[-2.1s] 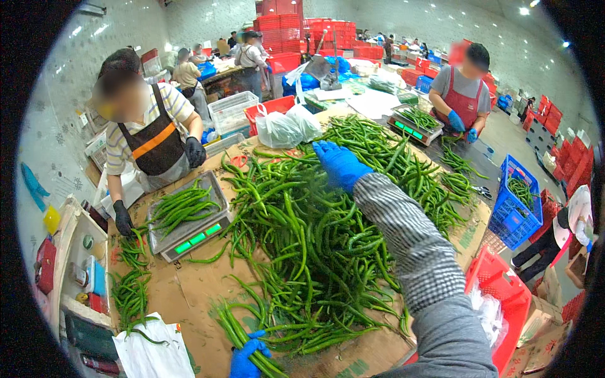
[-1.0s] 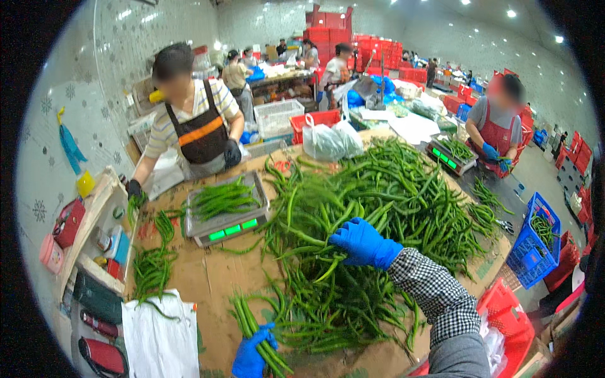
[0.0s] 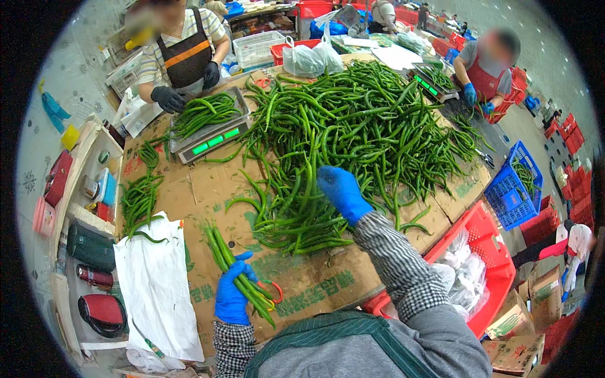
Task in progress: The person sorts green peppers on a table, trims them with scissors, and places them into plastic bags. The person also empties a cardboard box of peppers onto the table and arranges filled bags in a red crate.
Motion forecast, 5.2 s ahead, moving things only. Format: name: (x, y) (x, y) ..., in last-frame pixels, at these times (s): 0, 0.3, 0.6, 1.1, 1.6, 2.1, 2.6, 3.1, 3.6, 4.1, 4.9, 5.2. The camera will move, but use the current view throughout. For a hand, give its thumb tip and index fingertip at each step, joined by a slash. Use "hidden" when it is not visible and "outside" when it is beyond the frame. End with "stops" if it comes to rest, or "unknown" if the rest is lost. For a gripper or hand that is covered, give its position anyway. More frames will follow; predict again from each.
bunch of green peppers: (238, 277) (229, 283) (238, 274) (244, 279) (266, 265) (237, 273) (238, 272) (273, 250) (286, 240) (284, 243) (187, 261) (190, 272)
left hand: (237, 265)/(244, 255) (231, 271)/(238, 262) (242, 264)/(247, 254) (245, 272)/(252, 262) (261, 258)/(271, 250) (235, 263)/(242, 252) (235, 265)/(242, 253) (268, 243)/(280, 236) (283, 248)/(293, 238) (296, 252)/(294, 238) (179, 253)/(188, 243) (179, 263)/(190, 252)
right hand: (317, 183)/(320, 174) (321, 168)/(326, 158) (318, 200)/(325, 191) (322, 237)/(319, 227) (284, 277)/(269, 270) (325, 230)/(313, 221) (341, 231)/(343, 221) (308, 255)/(309, 245) (294, 283)/(294, 280) (299, 247)/(299, 228) (266, 291)/(261, 278) (275, 290)/(271, 277)

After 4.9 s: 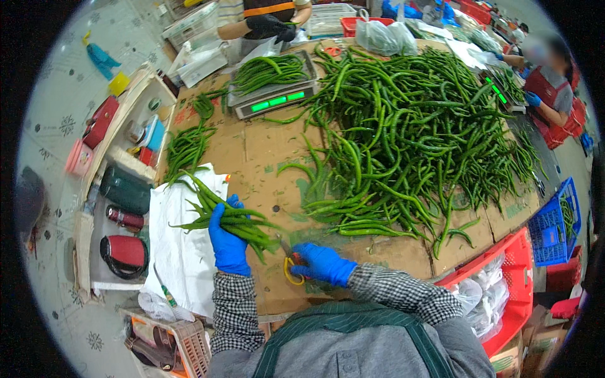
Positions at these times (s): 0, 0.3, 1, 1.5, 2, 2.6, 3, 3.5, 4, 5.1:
bunch of green peppers: (227, 217) (228, 229) (272, 224) (277, 238) (287, 246) (294, 248) (301, 254) (304, 256) (298, 250) (182, 182)
red and yellow scissors: (293, 262) (307, 262) (366, 260) (370, 248) (361, 251) (371, 252) (370, 248) (364, 254) (366, 253) hidden
left hand: (221, 208)/(232, 200) (218, 217)/(232, 208) (291, 243)/(289, 220) (294, 261)/(296, 237) (301, 273)/(307, 236) (301, 275)/(308, 253) (302, 277)/(300, 252) (303, 276)/(300, 250) (296, 269)/(291, 249) (178, 170)/(183, 166)
right hand: (301, 263)/(299, 249) (310, 264)/(309, 250) (353, 272)/(351, 254) (353, 259)/(358, 237) (345, 262)/(351, 240) (357, 264)/(357, 238) (358, 256)/(364, 234) (350, 264)/(353, 242) (352, 262)/(359, 245) (320, 268)/(317, 254)

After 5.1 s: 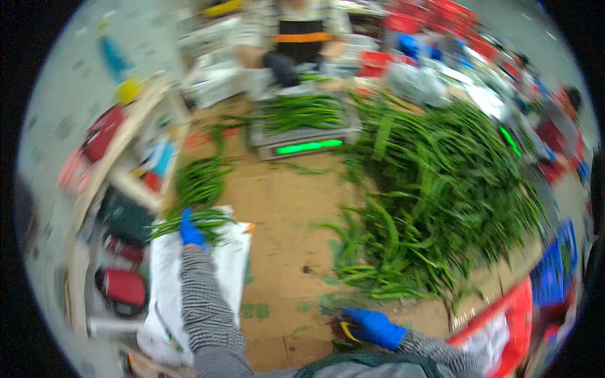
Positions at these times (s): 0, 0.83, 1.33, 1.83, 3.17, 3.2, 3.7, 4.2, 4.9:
bundle of long green peppers: hidden hidden hidden hidden (509, 240) (508, 242) (471, 261) (454, 262) (435, 276)
left hand: (190, 211)/(196, 207) (300, 247)/(296, 230) (378, 290)/(380, 274) (362, 315)/(361, 303) (386, 294)/(387, 282) (387, 294)/(388, 283) (420, 295)/(424, 280) (433, 288)/(439, 267) (441, 285)/(446, 268)
right hand: (349, 328)/(345, 314) (382, 334)/(386, 319) (408, 356)/(413, 344) (452, 305)/(456, 292) (524, 239)/(526, 229) (522, 242)/(523, 231) (486, 259)/(482, 246) (473, 259)/(467, 248) (444, 269)/(436, 265)

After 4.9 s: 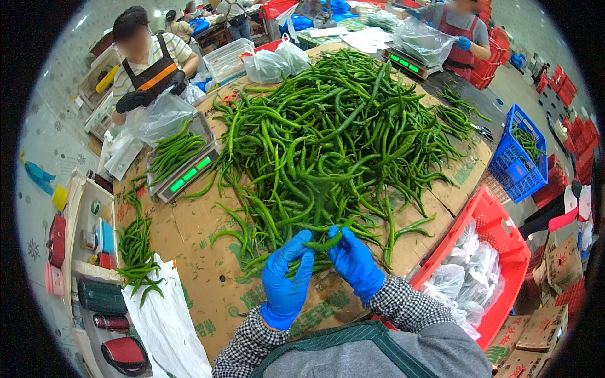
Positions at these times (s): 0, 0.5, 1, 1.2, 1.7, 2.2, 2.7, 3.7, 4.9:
bundle of long green peppers: (323, 244) (333, 231) (277, 263) (267, 266) (274, 248) (271, 229) (288, 232) (317, 238) (305, 249)
left hand: (311, 255)/(306, 236) (307, 272)/(303, 256) (298, 261)/(306, 261) (287, 265)/(296, 263) (292, 251)/(300, 250) (291, 225)/(303, 225) (280, 212)/(292, 203) (321, 225)/(329, 214) (302, 238)/(306, 228)
right hand: (348, 229)/(337, 228) (326, 244)/(322, 233) (379, 138)/(381, 117) (400, 145)/(403, 127) (397, 117)/(400, 113) (389, 121)/(386, 122) (380, 133)/(381, 128) (371, 218)/(371, 209) (427, 143)/(429, 145)

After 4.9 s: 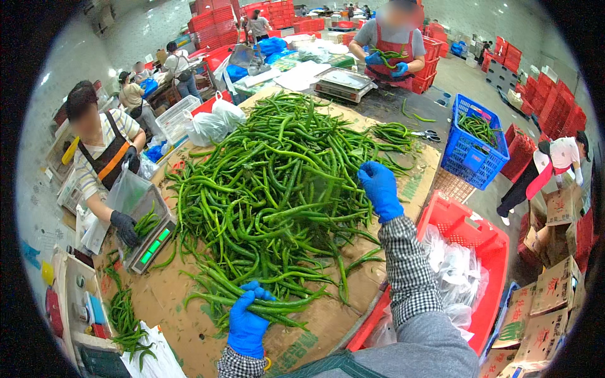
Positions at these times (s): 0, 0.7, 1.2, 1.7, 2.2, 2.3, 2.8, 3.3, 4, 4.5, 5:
bundle of long green peppers: (255, 302) (254, 316) (257, 315) (246, 330) (270, 310) (272, 310) (252, 329) (253, 330) (276, 326) (262, 328) (263, 326)
left hand: (249, 294)/(252, 284) (248, 299)/(259, 293) (251, 298)/(262, 292) (236, 314)/(247, 307) (271, 299)/(284, 281) (270, 300)/(283, 281) (240, 316)/(248, 308) (245, 317)/(255, 311) (279, 315)/(283, 309) (256, 315)/(260, 308) (258, 314)/(262, 308)
right hand: (356, 175)/(360, 175) (479, 221)/(476, 215) (506, 246)/(505, 238) (368, 185)/(368, 194) (338, 283)/(333, 280) (313, 316)/(311, 309) (330, 270)/(326, 259) (354, 252)/(349, 240) (318, 308)/(317, 298) (385, 231)/(387, 230) (353, 208)/(363, 211)

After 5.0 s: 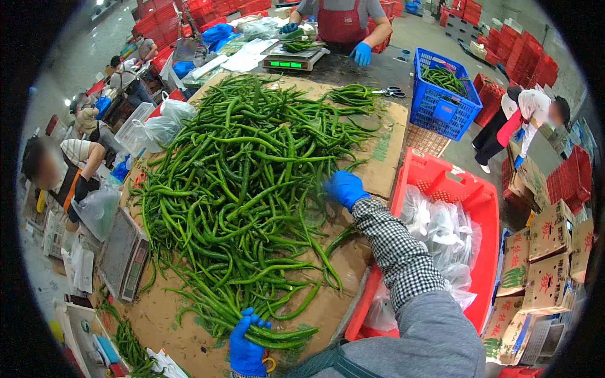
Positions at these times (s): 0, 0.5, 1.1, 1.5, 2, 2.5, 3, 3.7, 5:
bundle of long green peppers: (253, 330) (252, 330) (256, 322) (251, 327) (244, 333) (238, 336) (239, 337) (239, 333) (236, 338)
curved light green pepper: hidden (317, 196) (290, 270) hidden hidden hidden hidden hidden hidden
left hand: (244, 318)/(248, 310) (246, 316)/(250, 308) (253, 309)/(258, 300) (248, 314)/(253, 306) (240, 320)/(244, 312) (231, 323)/(235, 316) (233, 325)/(238, 317) (234, 323)/(239, 314) (227, 325)/(233, 315)
right hand: (321, 181)/(332, 182) (334, 166)/(326, 166) (289, 249)/(279, 252) (290, 207)/(291, 198) (294, 172)/(287, 150) (334, 191)/(323, 182) (287, 159)/(273, 151) (261, 181)/(256, 176) (255, 242)/(246, 243)

